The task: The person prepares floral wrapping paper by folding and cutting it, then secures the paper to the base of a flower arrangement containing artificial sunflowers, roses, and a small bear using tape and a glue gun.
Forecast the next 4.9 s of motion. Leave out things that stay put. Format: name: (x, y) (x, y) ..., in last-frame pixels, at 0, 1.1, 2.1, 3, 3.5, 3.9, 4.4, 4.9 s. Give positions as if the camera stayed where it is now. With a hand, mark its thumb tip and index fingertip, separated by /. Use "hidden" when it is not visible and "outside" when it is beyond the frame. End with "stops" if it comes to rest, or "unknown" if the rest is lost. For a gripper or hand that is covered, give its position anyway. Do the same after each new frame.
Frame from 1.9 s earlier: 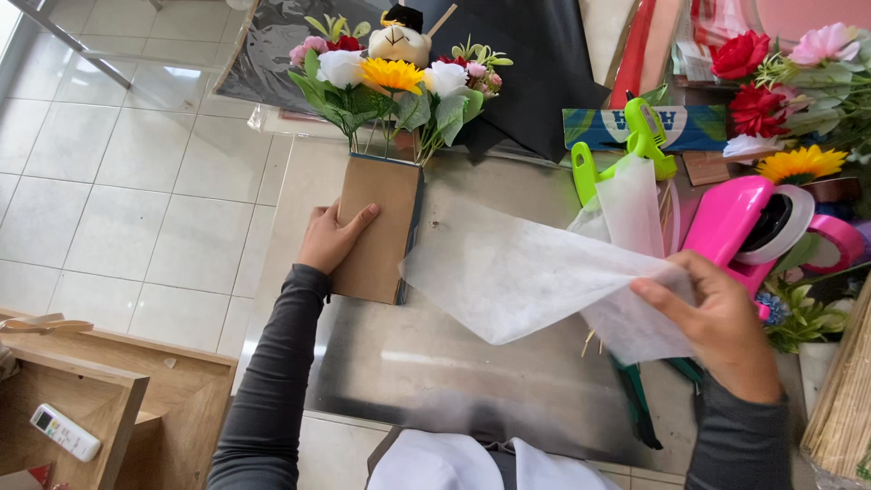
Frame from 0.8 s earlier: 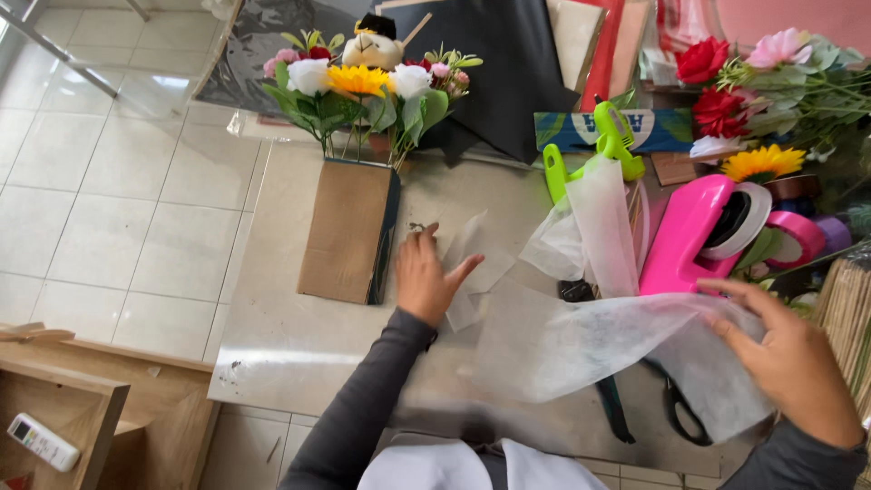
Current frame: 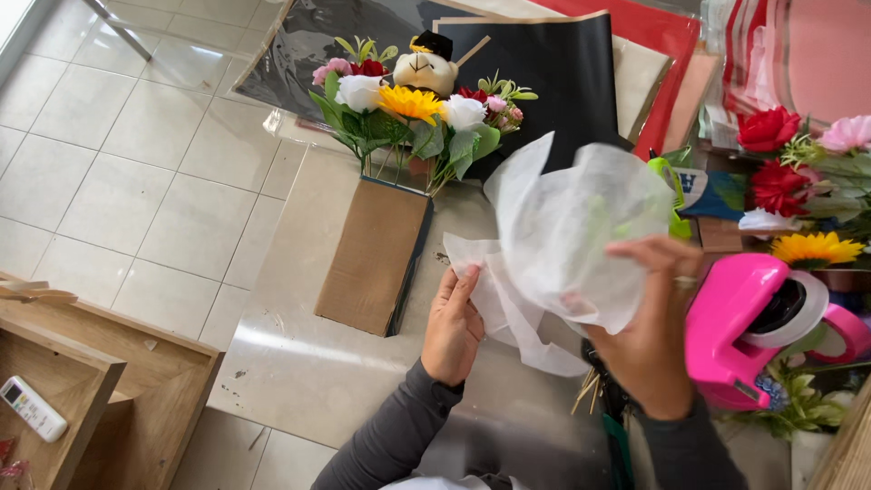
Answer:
long translucent white wrapping sheet: (585, 231) (563, 220) stops
small white wrapping sheet, fan piece: (493, 299) (514, 305) (491, 364) (500, 338) (494, 347) (500, 341) (504, 344) (518, 354)
left hand: (473, 270)/(480, 260) (474, 287)/(472, 270) (449, 404)/(449, 363) (498, 406)/(500, 360) (501, 400)/(496, 355) (487, 375)/(483, 372) (495, 372)/(484, 367) (515, 465)/(500, 460)
right hand: (564, 300)/(609, 252) (539, 302)/(546, 251) (527, 373)/(528, 380) (549, 322)/(567, 343) (508, 377)/(514, 345) (498, 391)/(500, 355) (516, 394)/(524, 375) (518, 382)/(513, 390)

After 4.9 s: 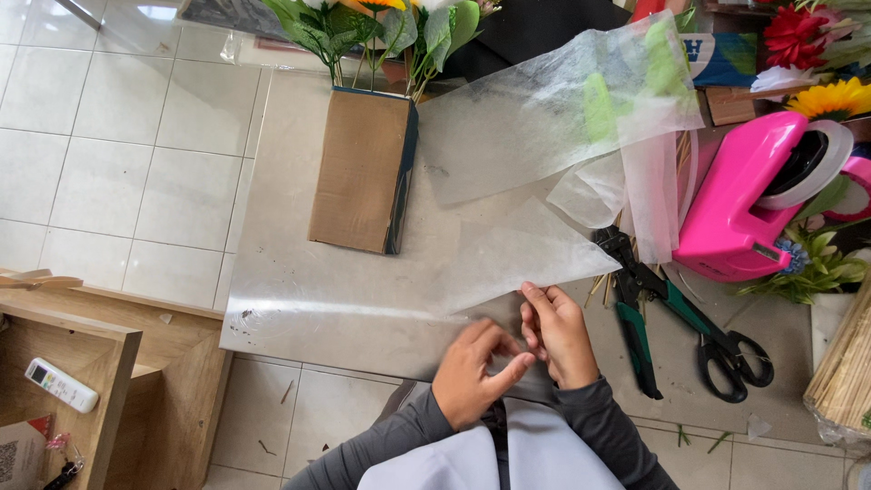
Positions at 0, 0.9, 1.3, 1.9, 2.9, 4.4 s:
small white wrapping sheet, fan piece: (524, 261) (523, 276) (535, 249) (545, 228) (570, 278) (506, 334)
left hand: (530, 358)/(515, 358) (554, 268)/(566, 296) (580, 275)/(582, 267) (575, 263)/(569, 250) (609, 277)/(625, 244) (548, 295)/(541, 306)
right hand: (526, 287)/(522, 296) (581, 305)/(584, 302) (580, 289)/(579, 278) (587, 283)/(581, 270) (603, 279)/(615, 269) (830, 409)/outside

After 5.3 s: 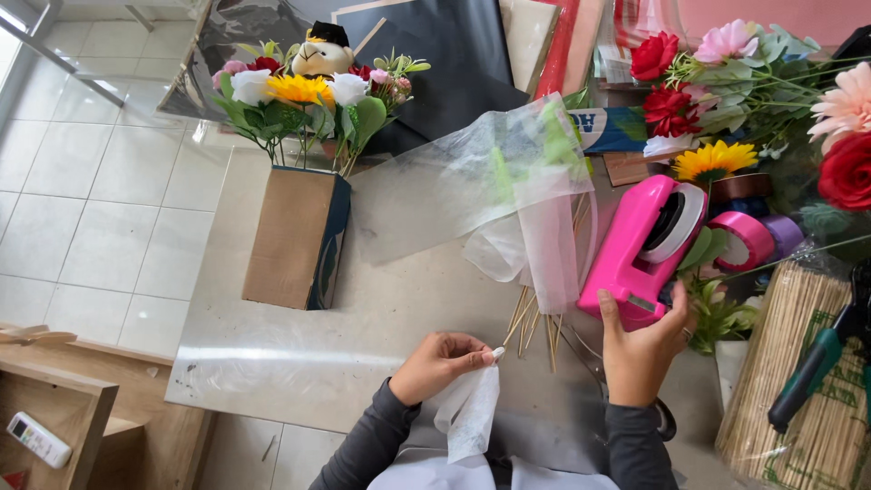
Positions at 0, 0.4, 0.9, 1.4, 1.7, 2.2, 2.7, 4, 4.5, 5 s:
long translucent white wrapping sheet: (474, 180) (474, 180) (473, 184) (401, 226) stops
small white wrapping sheet, fan piece: (471, 406) (437, 398) (439, 382) (442, 344) (440, 342) (441, 339) (440, 328) (445, 392) (462, 362) (482, 296)
creased white wrapping sheet: (550, 252) (550, 252) (531, 210) (475, 276) stops
pink tape dispenser: (642, 252) (626, 253) stops
lime green glue gun: (535, 157) (535, 157) (535, 157) (535, 157) (553, 157) (557, 110) (521, 70) (513, 99) stops
left hand: (493, 356)/(492, 363) (460, 352)/(457, 364) (458, 331)/(453, 345) (434, 295)/(441, 304) (435, 295)/(443, 302) (440, 303)/(446, 312) (441, 318)/(447, 319) (487, 356)/(485, 362) (457, 365)/(449, 352) (548, 367)/(555, 344)
right hand: (604, 297)/(680, 285) (605, 312)/(661, 282) (529, 221)/(516, 202) (545, 177)/(550, 201) (548, 155)/(589, 184) (572, 108)/(563, 110) (531, 54)/(533, 55) (488, 367)/(489, 353) (511, 360)/(519, 348) (541, 353)/(548, 354)

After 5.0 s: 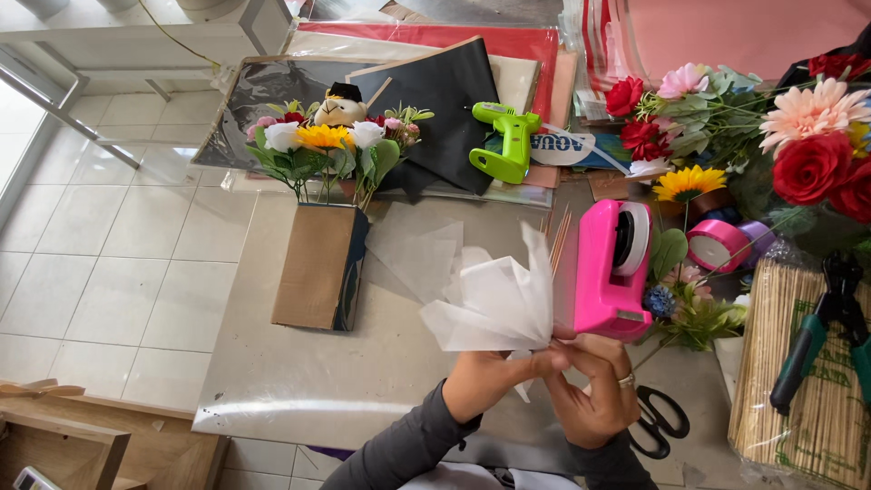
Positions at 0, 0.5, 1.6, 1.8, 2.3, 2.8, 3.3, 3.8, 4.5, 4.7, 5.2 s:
small white wrapping sheet, fan piece: (497, 302) (485, 295) (510, 327) (510, 368) (510, 376) (511, 374) (519, 371) (528, 373) (508, 381) (494, 386) (490, 382)
left hand: (560, 360)/(564, 341) (530, 325)/(514, 313) (532, 329)/(537, 272) (555, 364)/(550, 349) (531, 347)/(526, 347) (533, 341)/(526, 346) (540, 335)/(534, 340) (555, 338)/(546, 340) (556, 350)/(557, 358) (552, 368)/(554, 380) (544, 359)/(545, 373)
right hand: (553, 346)/(559, 348) (535, 332)/(541, 333) (559, 332)/(563, 320) (553, 356)/(554, 338) (649, 308)/(655, 315) (651, 335)/(648, 337) (561, 362)/(562, 378) (557, 339)/(560, 340) (570, 349)/(569, 342) (568, 366)/(561, 360) (551, 357)/(550, 356)

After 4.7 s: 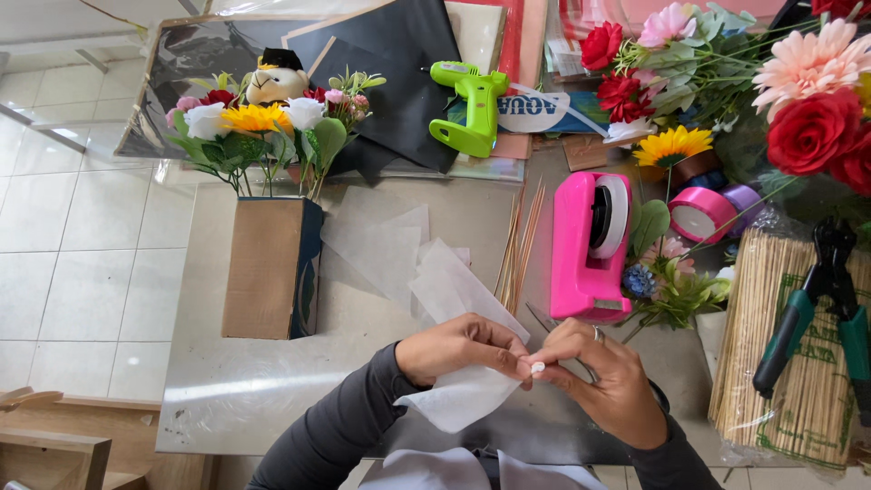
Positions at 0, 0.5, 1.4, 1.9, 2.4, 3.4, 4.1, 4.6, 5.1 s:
small white wrapping sheet, fan piece: (463, 395) (460, 387) (464, 381) (503, 348) (442, 370) (455, 399) (493, 429) (443, 419) (380, 400)
creased white wrapping sheet: (457, 286) (457, 286) (457, 286) (457, 286) (457, 286) (457, 286) (457, 286) (457, 286) (439, 279)
left hand: (525, 370)/(528, 381) (518, 357)/(520, 370) (512, 361)/(502, 368) (529, 352)/(516, 319) (498, 379)/(493, 386) (523, 393)/(504, 404) (540, 372)/(538, 387) (477, 391)/(465, 365) (398, 348)/(408, 371)
right hand: (542, 370)/(534, 362) (524, 358)/(523, 355) (522, 362)/(513, 335) (528, 331)/(526, 324) (508, 372)/(504, 367) (526, 401)/(538, 396) (542, 349)/(556, 366) (472, 349)/(494, 368) (434, 313)/(449, 320)

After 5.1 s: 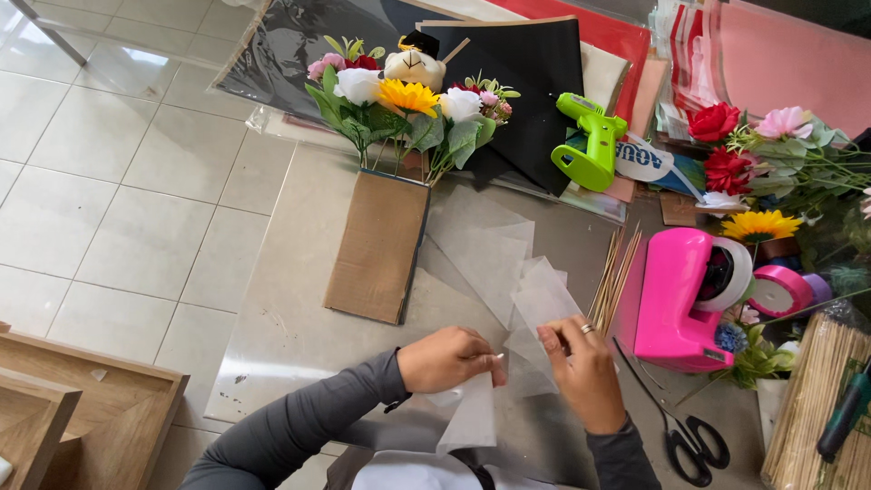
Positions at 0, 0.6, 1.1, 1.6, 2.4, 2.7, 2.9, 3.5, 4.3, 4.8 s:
long translucent white wrapping sheet: (483, 252) (482, 250) (493, 256) (583, 255) stops
small white wrapping sheet, fan piece: (470, 408) (456, 356) (451, 294) (441, 248) (447, 271) stops
creased white wrapping sheet: (544, 299) (528, 333) (553, 329) (567, 280) (519, 248) stops
small square white wrapping sheet: hidden hidden (540, 347) (540, 347) (715, 319) (672, 338) (620, 372) (554, 381) (549, 370) (561, 366)
left hand: (499, 359)/(499, 383) (481, 333)/(481, 323) (473, 320)/(472, 317) (468, 281)/(475, 275) (532, 305)/(534, 270) (529, 306)/(576, 324) (580, 358)/(562, 351) (506, 340)/(497, 350) (483, 335)/(477, 354) (506, 334)/(491, 344)
right hand: (542, 332)/(547, 341) (506, 257)/(527, 237) (525, 243)/(536, 245) (579, 315)/(604, 302) (740, 336)/(750, 345) (607, 412)/(623, 409) (588, 429)/(588, 435) (639, 438)/(663, 458) (574, 383)/(570, 381) (569, 365)/(592, 340)

